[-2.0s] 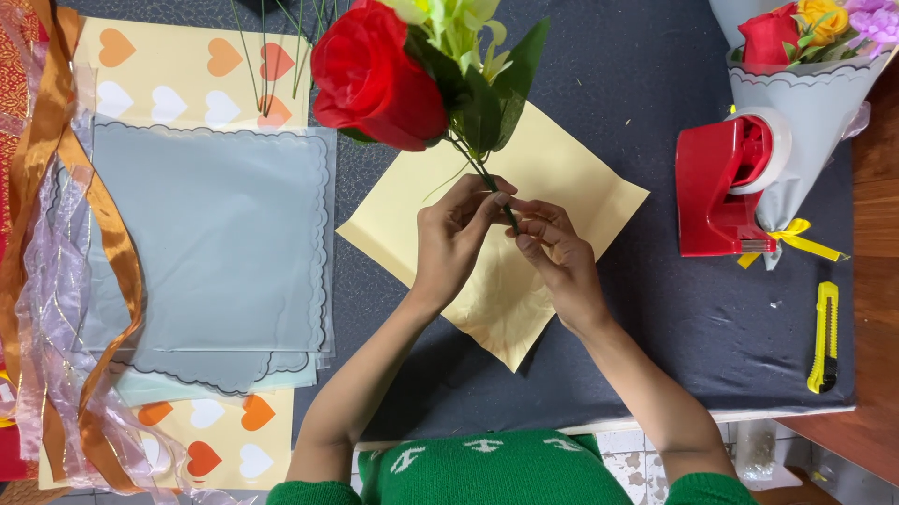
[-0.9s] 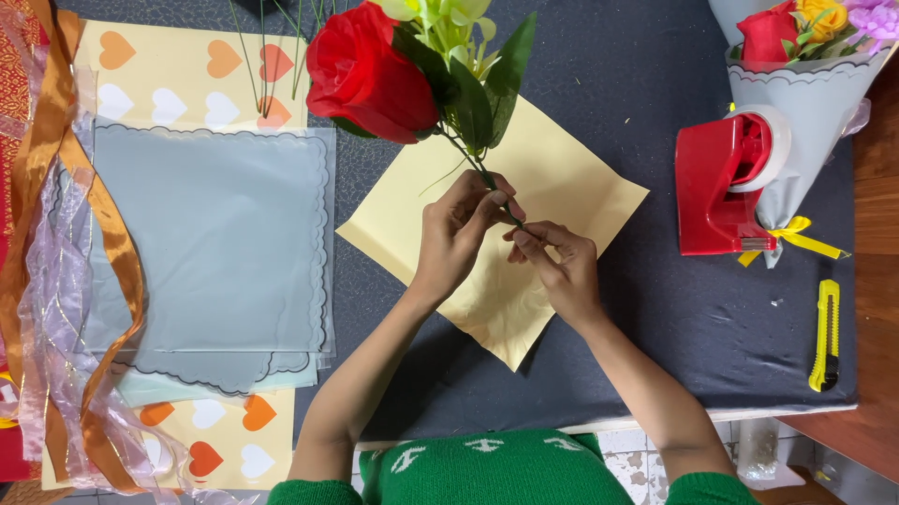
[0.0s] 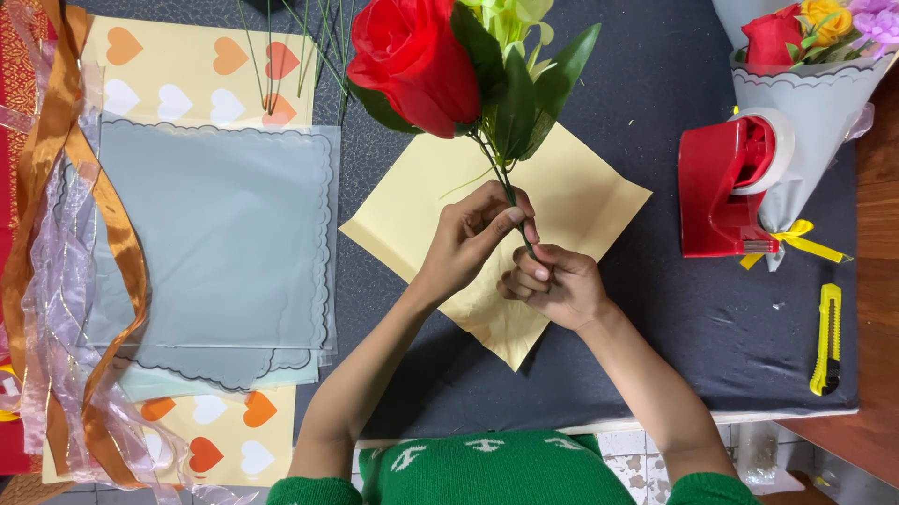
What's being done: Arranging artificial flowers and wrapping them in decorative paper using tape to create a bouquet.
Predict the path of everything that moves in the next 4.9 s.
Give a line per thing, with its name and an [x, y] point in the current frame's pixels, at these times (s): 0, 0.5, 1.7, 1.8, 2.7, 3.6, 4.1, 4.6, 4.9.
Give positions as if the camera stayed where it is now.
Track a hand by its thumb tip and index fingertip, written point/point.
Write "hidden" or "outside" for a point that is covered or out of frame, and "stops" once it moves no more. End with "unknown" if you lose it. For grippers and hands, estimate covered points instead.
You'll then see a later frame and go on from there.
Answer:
bunch of artificial red roses and pale green flowers: [471, 95] [436, 92] [454, 99] [456, 98] [460, 97] [423, 104] [465, 100] [476, 107] [466, 91]
left hand: [523, 209]/[536, 206] [505, 190]/[514, 189] [515, 197]/[524, 195] [514, 197]/[524, 195] [526, 214]/[541, 214] [503, 190]/[516, 190] [522, 207]/[532, 202] [519, 202]/[531, 197] [516, 197]/[525, 193]
right hand: [538, 242]/[542, 277] [550, 231]/[534, 223] [518, 228]/[532, 232] [520, 231]/[530, 235] [545, 243]/[528, 274] [529, 238]/[525, 225] [529, 247]/[512, 249] [522, 236]/[533, 236] [524, 241]/[519, 245]

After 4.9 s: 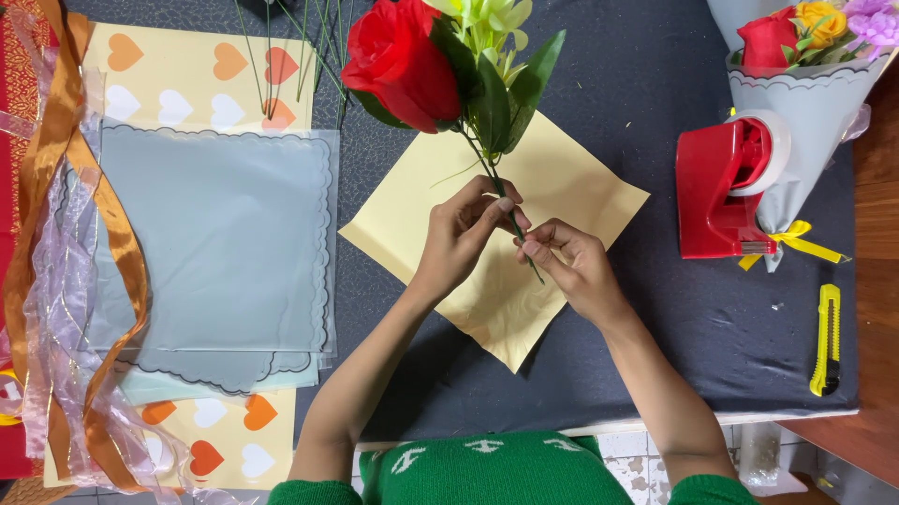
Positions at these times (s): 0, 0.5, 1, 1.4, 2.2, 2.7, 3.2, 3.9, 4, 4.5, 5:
bunch of artificial red roses and pale green flowers: [464, 95] [464, 97] [483, 96] [507, 108] [495, 108] [496, 107] [495, 162] [489, 175] [489, 174] [491, 163] [492, 160]
left hand: [514, 200]/[523, 196] [514, 203]/[526, 201] [515, 205]/[536, 191] [520, 211]/[533, 178] [512, 204]/[524, 192] [500, 204]/[509, 185] [483, 253]/[472, 262] [458, 276]/[438, 231] stops
right hand: [523, 244]/[518, 248] [535, 235]/[517, 250] [516, 248]/[505, 256] [499, 262]/[506, 259] [496, 252]/[498, 254] [511, 242]/[511, 250] [512, 278]/[511, 276] [491, 290]/[500, 250] [491, 287]/[498, 247] [500, 277]/[505, 239] [502, 270]/[509, 234]

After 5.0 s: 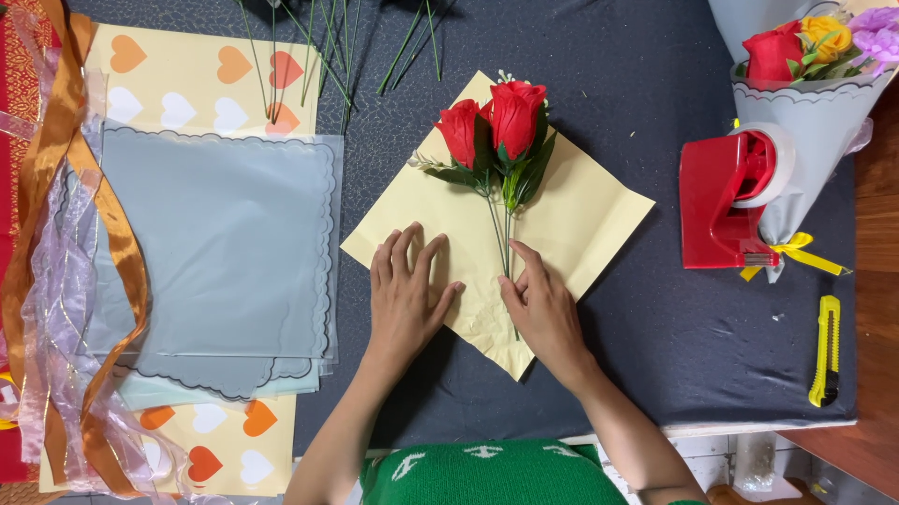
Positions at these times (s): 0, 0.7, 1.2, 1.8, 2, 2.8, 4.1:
bunch of artificial red roses and pale green flowers: [500, 174] [499, 176] [498, 176] [495, 156] stops
left hand: [461, 284]/[442, 239] [461, 284]/[442, 239] [470, 298]/[443, 240] [469, 293]/[436, 235] [464, 292]/[426, 227] [465, 273]/[440, 210] [460, 274]/[446, 218]
right hand: [505, 280]/[513, 244] [500, 281]/[508, 247] [504, 279]/[510, 244] [542, 261]/[533, 241] [548, 248]/[551, 215] [521, 254]/[528, 210] [521, 281]/[505, 264]

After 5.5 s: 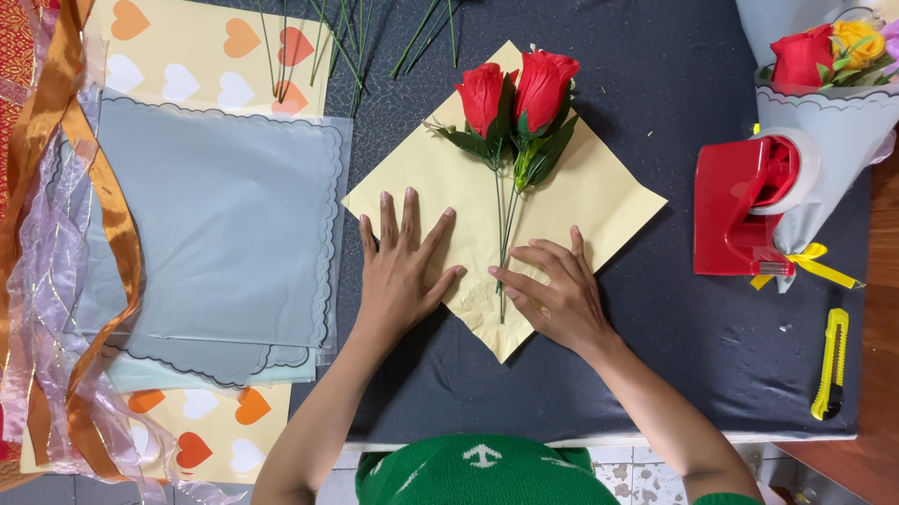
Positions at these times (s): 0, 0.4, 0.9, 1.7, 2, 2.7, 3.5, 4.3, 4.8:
left hand: [462, 269]/[453, 212] [463, 270]/[454, 213] [463, 270]/[452, 213] [462, 265]/[452, 212] [458, 262]/[452, 212] [444, 249]/[437, 207] [433, 249]/[433, 213] [431, 247]/[429, 211] [510, 265]/[524, 243]
right hand: [504, 288]/[494, 273] [502, 288]/[495, 272] [502, 289]/[496, 275] [534, 253]/[557, 210] [542, 247]/[569, 201] [538, 256]/[533, 228] [502, 281]/[492, 261] [535, 260]/[527, 233] [819, 242]/[820, 238]

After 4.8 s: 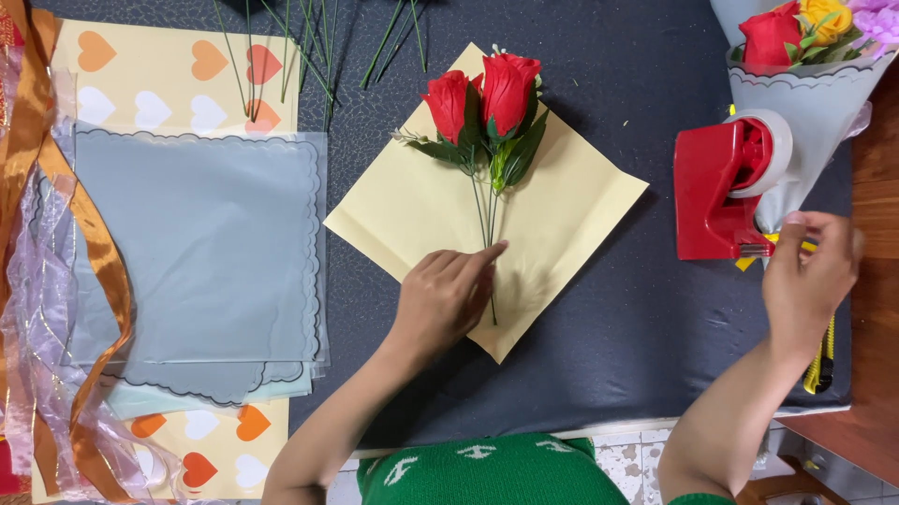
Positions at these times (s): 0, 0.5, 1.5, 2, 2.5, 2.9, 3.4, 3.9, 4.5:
strip of clear tape: hidden hidden [739, 303] [726, 323] [548, 273] [500, 260] [493, 260] [489, 266] [490, 269]
left hand: [489, 268]/[502, 245] [656, 297]/[683, 285] [761, 273]/[756, 285] [737, 315]/[758, 298] [522, 272]/[524, 257] [472, 257]/[469, 250] [457, 265]/[459, 232] [457, 271]/[457, 235] [455, 278]/[452, 240]
right hand: [798, 222]/[798, 218] [764, 224]/[749, 233] [752, 320]/[730, 320] [729, 346]/[708, 334] [580, 289]/[581, 279] [531, 261]/[532, 259] [529, 259]/[520, 227] [524, 272]/[512, 233] [525, 276]/[512, 236]

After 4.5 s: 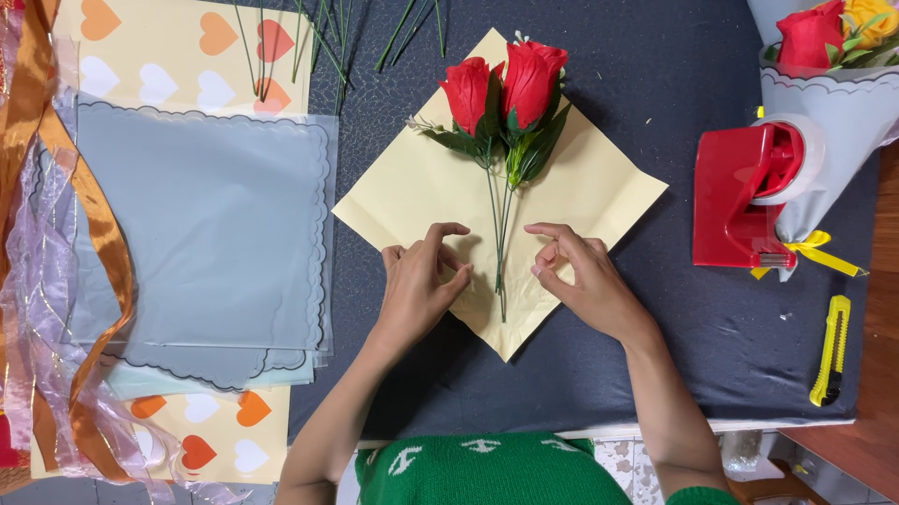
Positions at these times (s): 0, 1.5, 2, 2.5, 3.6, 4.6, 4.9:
left hand: [467, 274]/[466, 235] [463, 278]/[467, 237] [463, 277]/[467, 237] [460, 278]/[468, 238] [454, 273]/[465, 236] [501, 268]/[458, 215] [498, 269]/[460, 214]
right hand: [538, 274]/[526, 233] [530, 272]/[522, 237] [531, 273]/[521, 238] [530, 274]/[520, 239] [538, 267]/[528, 236] [508, 271]/[533, 236] [510, 269]/[531, 238]

